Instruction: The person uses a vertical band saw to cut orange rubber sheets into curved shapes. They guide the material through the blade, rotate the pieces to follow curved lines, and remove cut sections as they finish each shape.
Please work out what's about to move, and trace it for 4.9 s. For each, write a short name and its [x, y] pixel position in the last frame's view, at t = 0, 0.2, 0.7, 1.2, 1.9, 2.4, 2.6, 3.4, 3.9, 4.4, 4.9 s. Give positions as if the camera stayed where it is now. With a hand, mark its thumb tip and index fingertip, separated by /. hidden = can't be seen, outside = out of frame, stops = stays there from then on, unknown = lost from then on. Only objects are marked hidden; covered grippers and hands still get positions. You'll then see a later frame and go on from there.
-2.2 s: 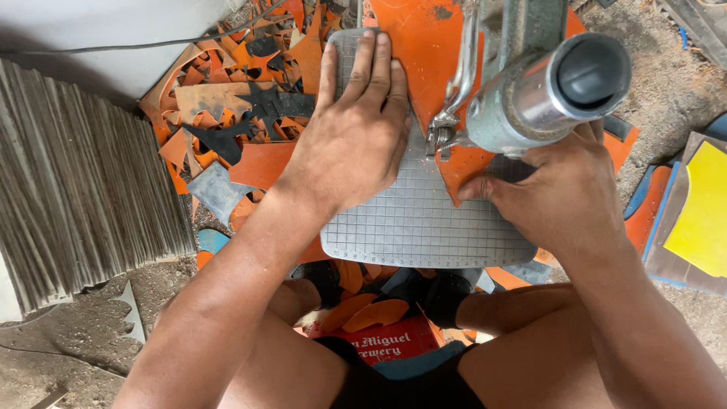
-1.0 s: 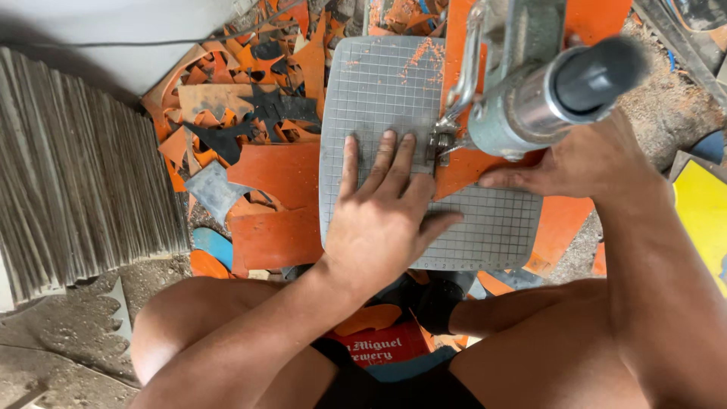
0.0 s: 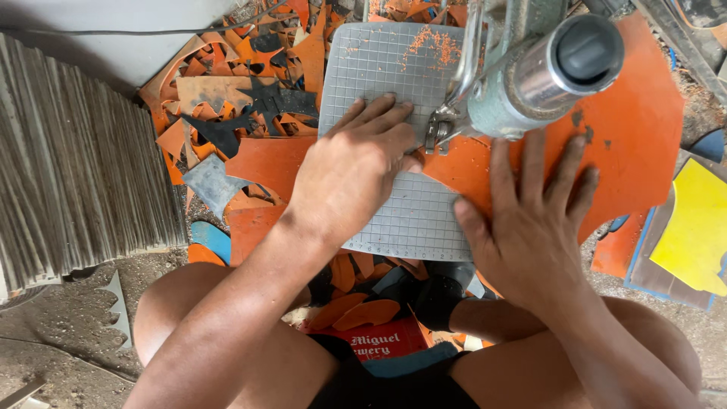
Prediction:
large orange rubber sheet: [574, 136] [575, 152] [578, 148] [584, 130] [570, 14] [369, 59] [338, 98] [343, 151] [348, 120] [347, 119] [351, 101]
left hand: [419, 161]/[409, 137] [416, 162]/[405, 130] [417, 152]/[408, 116] [421, 135]/[411, 98] [380, 92]/[421, 43] [390, 264]/[378, 227] [385, 192]/[389, 131] [409, 230]/[410, 189] [398, 211]/[406, 167] [388, 206]/[406, 171] [395, 197]/[409, 159]
right hand: [459, 203]/[502, 141] [453, 224]/[480, 165] [460, 202]/[480, 153] [465, 184]/[483, 133] [492, 142]/[500, 101] [461, 278]/[489, 263] [433, 262]/[444, 218] [486, 240]/[476, 224] [484, 232]/[472, 220] [479, 236]/[467, 221] [468, 218]/[469, 215]

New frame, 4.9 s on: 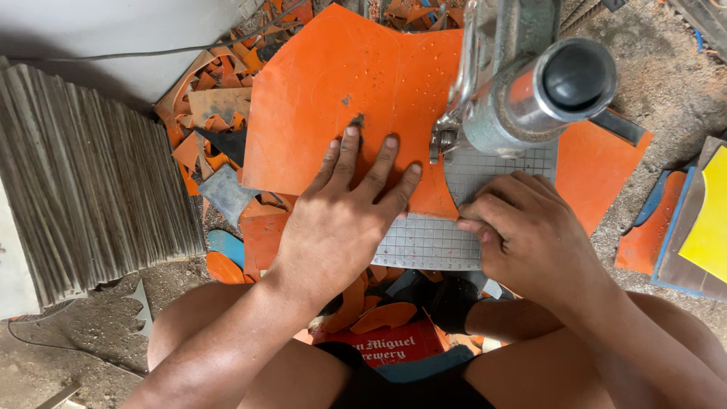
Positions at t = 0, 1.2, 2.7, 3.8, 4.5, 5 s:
large orange rubber sheet: [352, 114] [353, 86] [326, 141] [323, 141] [433, 257] [461, 263]
left hand: [400, 207]/[412, 169] [405, 171]/[415, 131] [425, 183]/[410, 149] [420, 152]/[404, 116] [429, 282]/[414, 241] [440, 291]/[433, 233]
right hand: [476, 226]/[477, 223] [479, 187]/[477, 178] [519, 127]/[517, 114] [508, 75]/[506, 80] [442, 292]/[458, 219] [468, 285]/[478, 217]

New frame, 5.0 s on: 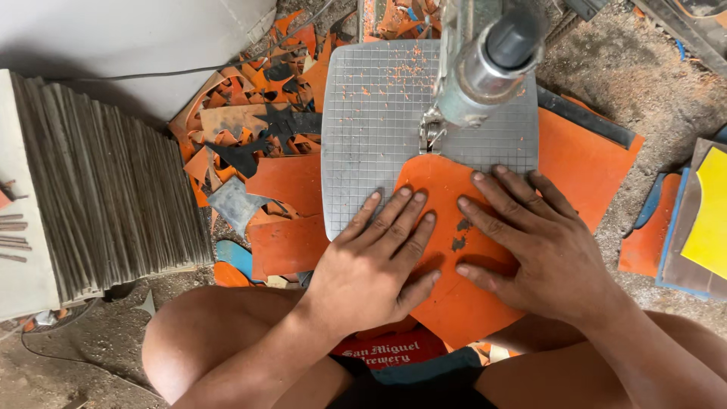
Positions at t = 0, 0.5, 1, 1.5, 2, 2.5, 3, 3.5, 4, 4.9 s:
large orange rubber sheet: [452, 244] [444, 239] [444, 236] [442, 230] [440, 221] [442, 209] [443, 197] [443, 185] [450, 170] [456, 155]
left hand: [433, 270]/[424, 217] [414, 253]/[411, 208] [418, 253]/[413, 208] [408, 243]/[409, 200] [403, 229]/[407, 190] [403, 216]/[408, 176] [399, 198]/[408, 155] [398, 176]/[403, 129] [405, 166]/[404, 114] [420, 185]/[395, 123]
right hand: [460, 268]/[466, 202] [451, 253]/[459, 203] [450, 252]/[459, 204] [447, 243]/[458, 198] [445, 234]/[456, 192] [449, 220]/[460, 179] [446, 209]/[463, 166] [447, 187]/[460, 147] [457, 167]/[464, 139] [438, 176]/[462, 118]

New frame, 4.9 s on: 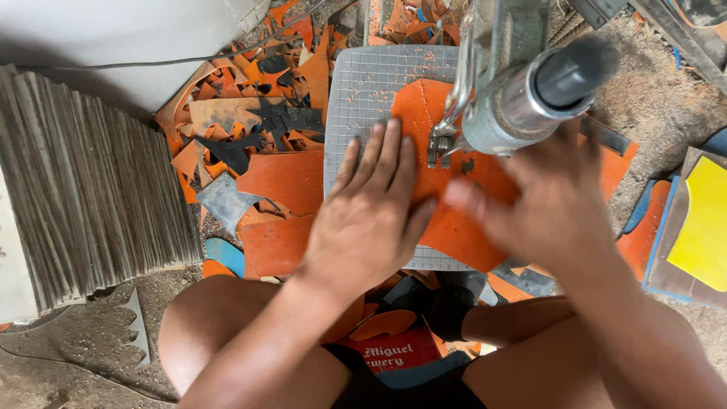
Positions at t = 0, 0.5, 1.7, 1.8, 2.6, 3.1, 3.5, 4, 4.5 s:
large orange rubber sheet: [468, 173] [469, 159] [469, 124] [469, 121] [457, 97] [441, 82] [423, 78] [407, 75] [387, 75]
left hand: [429, 202]/[405, 136] [414, 245]/[396, 177] [417, 215]/[400, 147] [418, 213]/[401, 146] [430, 193]/[398, 130] [438, 180]/[396, 122] [419, 197]/[388, 127] [405, 198]/[387, 131] [410, 185]/[367, 150]
right hand: [450, 194]/[477, 134] [439, 249]/[472, 159] [440, 224]/[466, 139] [443, 221]/[469, 131] [460, 198]/[471, 155] [464, 167]/[476, 146] [467, 155]/[483, 124] [494, 139]/[494, 109] [483, 113]/[486, 97]

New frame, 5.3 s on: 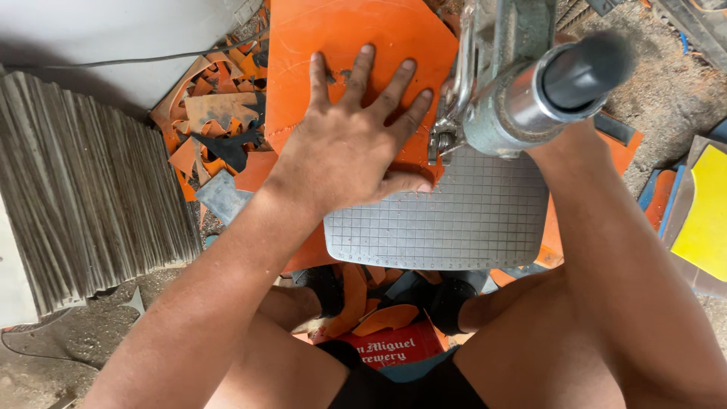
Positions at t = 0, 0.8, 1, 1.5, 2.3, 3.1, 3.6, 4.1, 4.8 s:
large orange rubber sheet: [358, 80] [327, 134] [322, 138] [319, 133] [322, 117] [317, 95] [398, 33] [478, 69] [520, 116]
curved orange rubber cutout: hidden hidden hidden hidden hidden [391, 135] [395, 184] [376, 291] hidden
left hand: [431, 191]/[425, 92] [404, 204]/[407, 159] [406, 199]/[405, 160] [409, 190]/[408, 156] [414, 169]/[411, 136] [351, 137]/[374, 89] [413, 90]/[421, 56] [381, 107]/[438, 59] [398, 202]/[387, 192]
right hand: [480, 89]/[488, 68] [456, 193]/[461, 170] [458, 186]/[462, 167] [460, 170]/[465, 154] [465, 149]/[475, 145] [357, 275]/[376, 183] [373, 296]/[394, 216] [425, 369]/[405, 338] [481, 199]/[489, 144]

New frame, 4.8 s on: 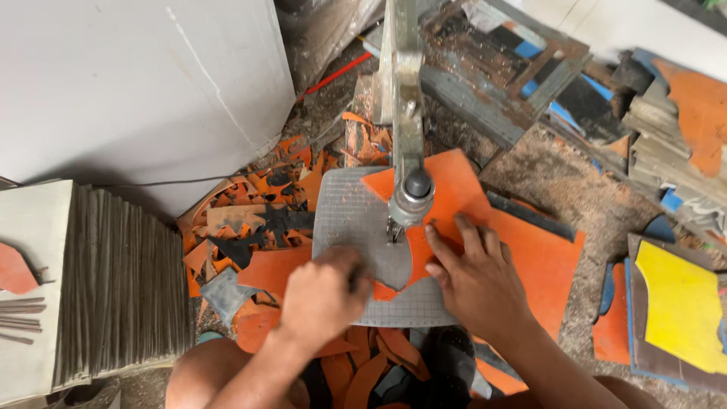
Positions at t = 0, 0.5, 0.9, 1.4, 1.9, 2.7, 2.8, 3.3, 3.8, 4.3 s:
large orange rubber sheet: [443, 210] [445, 243] [437, 225] [432, 219] [435, 214] [432, 202] [432, 201] [440, 197] [439, 194] [450, 211]
left hand: [366, 271]/[359, 263] [378, 303]/[382, 293] [374, 289]/[374, 283] [373, 285]/[374, 278] [374, 277]/[374, 266] [379, 265]/[375, 254] [380, 266]/[375, 254] [381, 255]/[374, 247] [381, 248]/[375, 241] [382, 244]/[372, 227]
right hand: [427, 269]/[429, 230] [404, 312]/[421, 249] [394, 295]/[415, 231] [392, 289]/[413, 217] [391, 282]/[412, 206] [400, 271]/[416, 224] [401, 272]/[417, 224] [387, 261]/[407, 191] [382, 257]/[404, 182] [429, 294]/[425, 208]

